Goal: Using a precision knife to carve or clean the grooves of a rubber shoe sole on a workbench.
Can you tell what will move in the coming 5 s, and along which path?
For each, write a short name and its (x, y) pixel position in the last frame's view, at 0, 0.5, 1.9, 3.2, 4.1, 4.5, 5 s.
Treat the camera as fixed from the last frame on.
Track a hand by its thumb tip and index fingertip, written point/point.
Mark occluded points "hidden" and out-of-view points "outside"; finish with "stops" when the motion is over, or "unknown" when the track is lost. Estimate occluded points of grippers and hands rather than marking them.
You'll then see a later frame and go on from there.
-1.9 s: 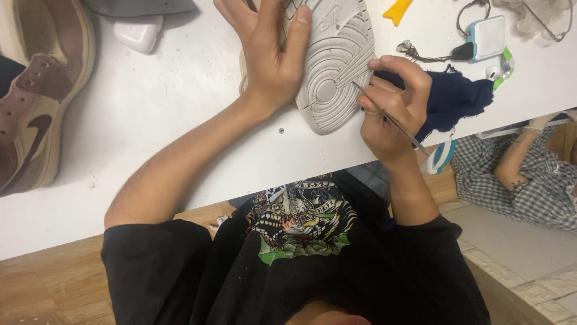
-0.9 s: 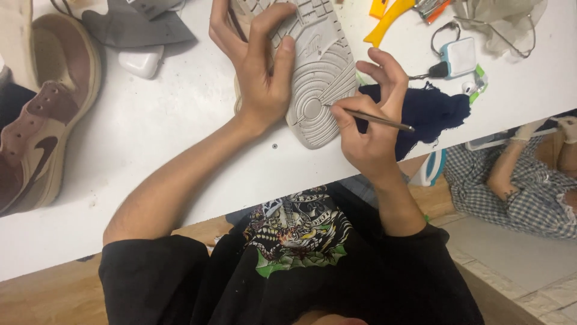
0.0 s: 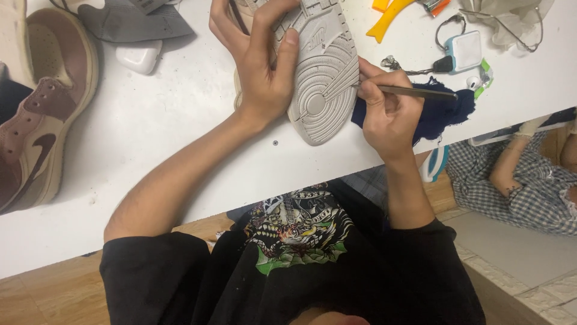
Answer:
metal tweezers: (404, 91) (410, 93) (393, 124) (380, 136) (390, 105) (385, 104) (395, 86)
right hand: (365, 82)/(364, 84) (375, 78)/(370, 81) (382, 105)/(391, 104) (389, 120)/(394, 121) (351, 100)/(354, 102) (346, 100)/(349, 98) (356, 91)/(358, 88)

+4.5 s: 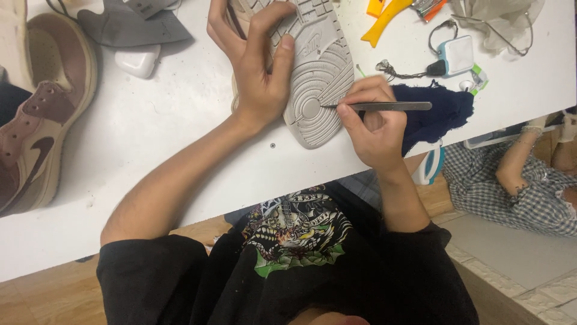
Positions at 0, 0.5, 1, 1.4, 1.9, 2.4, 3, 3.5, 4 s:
metal tweezers: (379, 107) (389, 90) (401, 83) (421, 95) (414, 87) (404, 89) (379, 105) (376, 105) (395, 91)
right hand: (341, 103)/(344, 101) (351, 95)/(352, 91) (364, 85)/(364, 85) (387, 85)/(391, 83) (386, 85)/(371, 85) (375, 84)/(370, 82) (343, 103)/(342, 101) (339, 102)/(335, 101) (359, 86)/(358, 87)

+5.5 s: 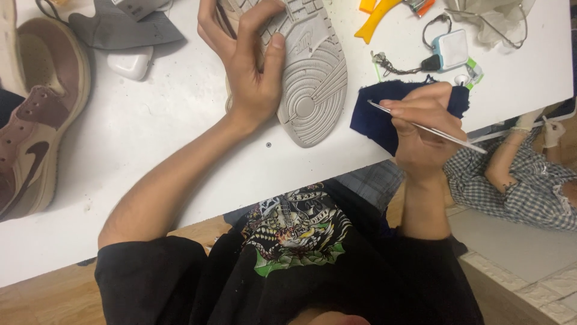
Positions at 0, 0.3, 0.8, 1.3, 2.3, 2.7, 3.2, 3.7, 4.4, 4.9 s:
metal tweezers: (427, 128) (498, 116) (477, 120) (496, 121) (381, 98) (371, 98) (371, 100) (385, 86) (396, 78) (398, 78)
right hand: (396, 113)/(396, 112) (464, 109)/(469, 108) (448, 115)/(453, 110) (471, 111)/(471, 116) (345, 96)/(355, 97) (337, 96)/(344, 97) (336, 97)/(344, 100) (352, 84)/(361, 83) (360, 79)/(370, 77) (373, 71)/(379, 73)

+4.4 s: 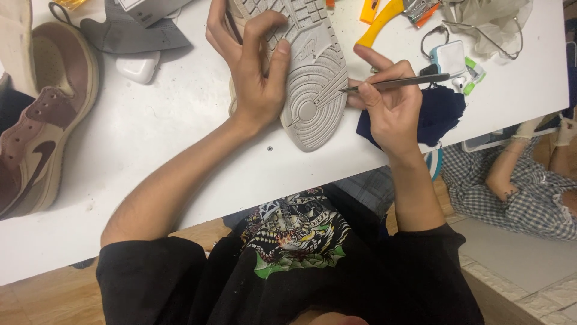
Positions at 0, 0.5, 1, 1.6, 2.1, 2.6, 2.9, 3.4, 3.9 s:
metal tweezers: (396, 83) (398, 82) (447, 106) (524, 117) (431, 123) (378, 103) (375, 102) (427, 76) (403, 92)
right hand: (361, 83)/(371, 82) (374, 76)/(380, 77) (423, 94)/(428, 97) (486, 102)/(495, 104) (418, 108)/(427, 112) (345, 100)/(350, 100) (344, 98)/(349, 98) (393, 69)/(400, 70) (366, 87)/(374, 87)

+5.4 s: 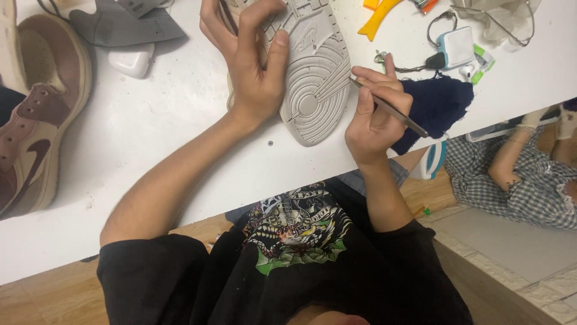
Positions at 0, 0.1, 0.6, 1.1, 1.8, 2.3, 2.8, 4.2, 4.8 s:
metal tweezers: (389, 107) (387, 105) (380, 111) (366, 120) (367, 121) (385, 111) (377, 119) (414, 105) (421, 112)
right hand: (365, 88)/(369, 92) (360, 89)/(365, 92) (361, 91)/(364, 94) (356, 98)/(358, 104) (347, 104)/(344, 111) (354, 102)/(357, 104) (349, 95)/(357, 103) (395, 86)/(402, 86) (402, 107)/(410, 111)

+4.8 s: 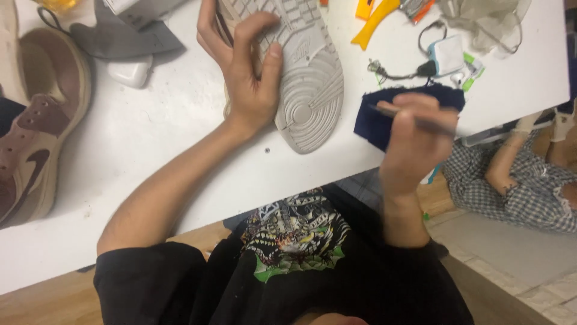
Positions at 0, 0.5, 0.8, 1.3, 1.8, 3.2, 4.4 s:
metal tweezers: (412, 119) (366, 159) (396, 104) (366, 118) (408, 94) (387, 91) (433, 145)
right hand: (394, 115)/(401, 119) (351, 146)/(352, 143) (368, 95)/(371, 95) (337, 111)/(341, 110) (385, 81)/(390, 83) (359, 84)/(364, 83) (411, 133)/(417, 135)

